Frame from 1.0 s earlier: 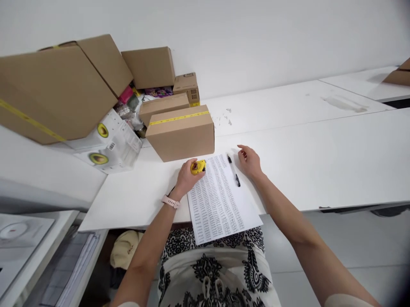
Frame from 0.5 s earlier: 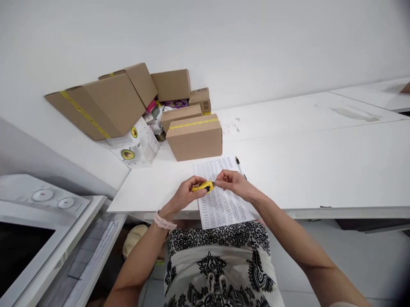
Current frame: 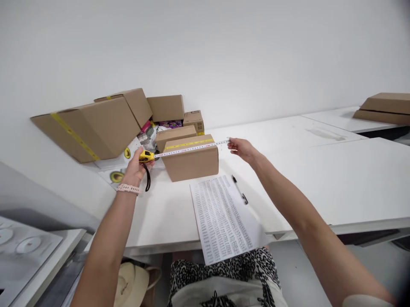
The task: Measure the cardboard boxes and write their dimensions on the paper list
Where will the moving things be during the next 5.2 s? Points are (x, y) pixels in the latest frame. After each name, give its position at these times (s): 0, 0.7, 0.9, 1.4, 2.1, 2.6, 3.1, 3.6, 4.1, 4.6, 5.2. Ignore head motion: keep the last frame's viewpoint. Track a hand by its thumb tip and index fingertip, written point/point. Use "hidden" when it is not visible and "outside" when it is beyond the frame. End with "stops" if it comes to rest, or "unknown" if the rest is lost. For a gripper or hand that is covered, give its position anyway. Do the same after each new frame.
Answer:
yellow tape measure: (147, 157) (159, 170) (144, 172) (144, 181) (145, 187) (146, 190) (149, 187) (144, 189) (141, 190) (203, 275) (225, 262)
cardboard box with yellow tape stripe: (191, 159) (191, 157) (192, 174) (196, 191) stops
left hand: (144, 148)/(147, 152) (158, 162)/(158, 165) (142, 162)/(144, 167) (145, 172)/(146, 176) (149, 178)/(149, 185) (156, 182)/(156, 191) (157, 184)/(155, 188) (156, 189)/(153, 191) (155, 188)/(151, 190) (206, 250)/(217, 228) (228, 239)/(229, 220)
right hand: (228, 137)/(231, 141) (218, 151)/(222, 155) (225, 148)/(230, 155) (233, 167)/(236, 174) (225, 169)/(228, 170) (223, 171)/(228, 170) (222, 171)/(228, 170) (223, 171)/(228, 170) (226, 169)/(233, 177) (200, 156)/(209, 158) (200, 163)/(206, 163)

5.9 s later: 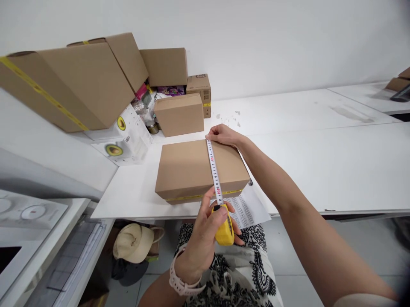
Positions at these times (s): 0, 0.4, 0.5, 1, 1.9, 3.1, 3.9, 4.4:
yellow tape measure: (222, 224) (214, 227) (199, 230) (154, 221) (196, 230) (205, 214) (201, 247) (241, 269)
left hand: (229, 206)/(223, 187) (218, 213)/(218, 200) (200, 220)/(201, 205) (151, 214)/(152, 202) (202, 204)/(208, 207) (208, 190)/(213, 184) (210, 232)/(215, 219) (257, 280)/(252, 256)

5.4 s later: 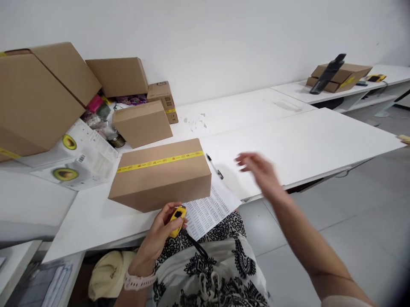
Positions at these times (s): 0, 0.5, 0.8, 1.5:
yellow tape measure: (177, 220) (176, 216) (181, 200) (180, 174)
cardboard box with yellow tape stripe: (161, 175) (136, 163) (134, 163) (131, 153)
black pen: (215, 166) (215, 166) (215, 161) (220, 141)
left hand: (185, 215)/(182, 204) (181, 209)/(176, 194) (187, 202)/(185, 187) (178, 177)/(182, 169)

